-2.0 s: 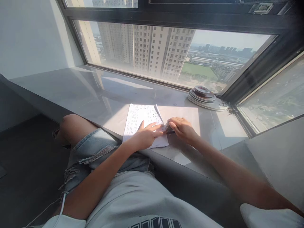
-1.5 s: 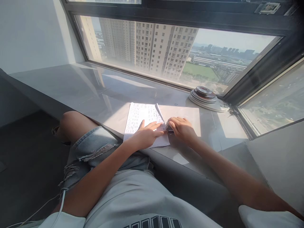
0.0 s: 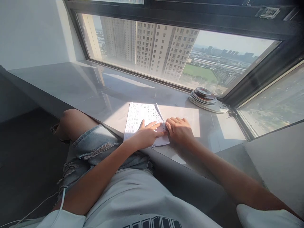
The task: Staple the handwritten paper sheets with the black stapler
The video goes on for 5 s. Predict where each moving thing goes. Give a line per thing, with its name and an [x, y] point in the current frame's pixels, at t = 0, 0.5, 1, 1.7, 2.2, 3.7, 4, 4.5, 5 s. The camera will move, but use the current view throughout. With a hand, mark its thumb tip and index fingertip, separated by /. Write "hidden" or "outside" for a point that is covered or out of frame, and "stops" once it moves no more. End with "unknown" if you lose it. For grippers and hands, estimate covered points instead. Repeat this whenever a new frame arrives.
black stapler: [168, 130] [167, 129] [166, 129] [175, 123] [175, 122] [162, 114] [135, 107] [171, 116] [170, 115]
handwritten paper sheets: [145, 124] [145, 124] [145, 125] [147, 123] [148, 123] [144, 123] [142, 124] [174, 132] [171, 130]
left hand: [156, 135]/[164, 135] [156, 135]/[163, 136] [157, 135]/[163, 135] [156, 133]/[163, 129] [155, 134]/[167, 131] [120, 112]/[124, 107] stops
right hand: [167, 123]/[169, 127] [165, 125]/[168, 128] [165, 125]/[168, 127] [176, 119]/[177, 122] [175, 118]/[177, 121] [162, 115]/[164, 114] [137, 109]/[138, 108] [174, 109]/[172, 112] [169, 108]/[169, 106]

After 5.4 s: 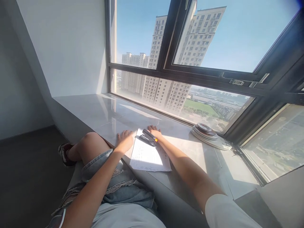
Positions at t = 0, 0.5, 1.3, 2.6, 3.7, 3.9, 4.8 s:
black stapler: [149, 137] [152, 139] [156, 143] [165, 143] [169, 141] [165, 144] [162, 146]
handwritten paper sheets: [150, 152] [154, 154] [162, 160] [164, 159] stops
left hand: [130, 137]/[134, 134] [130, 133]/[132, 135] [150, 148]/[152, 142] [148, 149]/[145, 136] [138, 135]/[141, 131] [142, 137]/[150, 136] [141, 139]/[147, 137]
right hand: [147, 130]/[148, 127] [150, 132]/[151, 128] [163, 143]/[163, 143] [167, 140]/[163, 142] [163, 147]/[161, 143] [164, 149]/[159, 143] [164, 152]/[156, 149]

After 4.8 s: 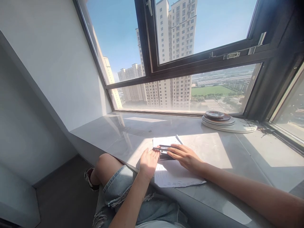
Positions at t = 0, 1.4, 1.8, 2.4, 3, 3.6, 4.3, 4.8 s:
left hand: [149, 148]/[154, 144] [169, 156]/[168, 156] [173, 158]/[169, 165] [174, 160]/[171, 162] [168, 155]/[168, 157] [152, 137]/[152, 131] [152, 137]/[155, 134] [152, 138]/[153, 139]
right hand: [176, 156]/[166, 155] [173, 151]/[172, 147] [172, 164]/[166, 162] [173, 163]/[169, 162] [192, 137]/[191, 139] [193, 138]/[189, 135] [186, 143]/[181, 141] [183, 145]/[179, 145]

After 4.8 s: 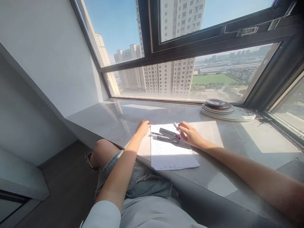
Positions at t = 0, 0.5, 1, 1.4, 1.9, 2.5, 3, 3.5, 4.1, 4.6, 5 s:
black stapler: [168, 136] [169, 136] [168, 136] [168, 136] [167, 136] [168, 136] [167, 136] [166, 135] [169, 134] [172, 135] [175, 137]
handwritten paper sheets: [172, 148] [172, 148] [172, 148] [172, 148] [172, 148] [172, 148] [172, 148] [172, 148] [172, 148] [176, 148] [182, 148]
left hand: [150, 125]/[150, 126] [150, 123]/[152, 124] [151, 132]/[157, 128] [154, 132]/[158, 131] [154, 129]/[156, 132] [156, 133]/[158, 133] [156, 134]/[158, 135] [153, 135]/[154, 129] [162, 143]/[160, 131] [150, 137]/[151, 132] [150, 137]/[152, 133]
right hand: [180, 132]/[176, 132] [177, 136]/[174, 136] [177, 136]/[174, 138] [176, 136]/[175, 138] [174, 136]/[173, 137] [174, 136]/[173, 137] [175, 136]/[173, 137] [173, 136]/[170, 134] [169, 138]/[172, 137] [173, 139]/[178, 138] [180, 141]/[183, 138]

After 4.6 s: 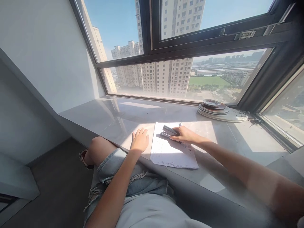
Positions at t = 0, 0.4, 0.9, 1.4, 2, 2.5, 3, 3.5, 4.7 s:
black stapler: [171, 133] [177, 134] [170, 132] [193, 133] [188, 138] stops
handwritten paper sheets: [172, 146] [179, 147] [168, 144] [163, 140] stops
left hand: [147, 135]/[148, 131] [147, 136]/[149, 131] [152, 139]/[155, 134] [150, 136]/[153, 134] [178, 154]/[180, 148] [180, 154]/[184, 146] stops
right hand: [170, 138]/[174, 137] [176, 140]/[179, 137] [172, 136]/[176, 134] [195, 136]/[196, 134] [180, 140]/[185, 141] [177, 130]/[183, 136] [177, 132]/[184, 136] stops

